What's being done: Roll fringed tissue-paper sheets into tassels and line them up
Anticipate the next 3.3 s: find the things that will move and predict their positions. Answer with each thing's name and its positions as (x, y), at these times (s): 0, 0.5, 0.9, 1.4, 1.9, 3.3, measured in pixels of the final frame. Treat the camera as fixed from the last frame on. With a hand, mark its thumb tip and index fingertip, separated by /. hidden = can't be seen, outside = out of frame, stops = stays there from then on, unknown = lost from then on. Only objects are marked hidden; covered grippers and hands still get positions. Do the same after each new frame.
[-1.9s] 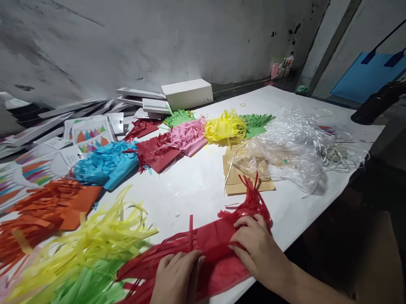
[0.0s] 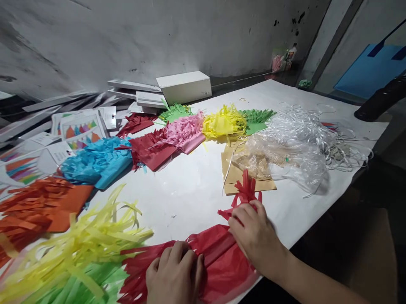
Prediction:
left hand: (195, 253)/(196, 262) (198, 265)/(212, 260) (201, 270)/(206, 264) (197, 262)/(207, 258) (204, 260)/(213, 263) (209, 265)/(223, 255)
right hand: (232, 228)/(232, 232) (221, 255)/(219, 259) (244, 241)/(238, 247) (231, 248)/(230, 256) (216, 256)/(219, 265) (228, 231)/(227, 243)

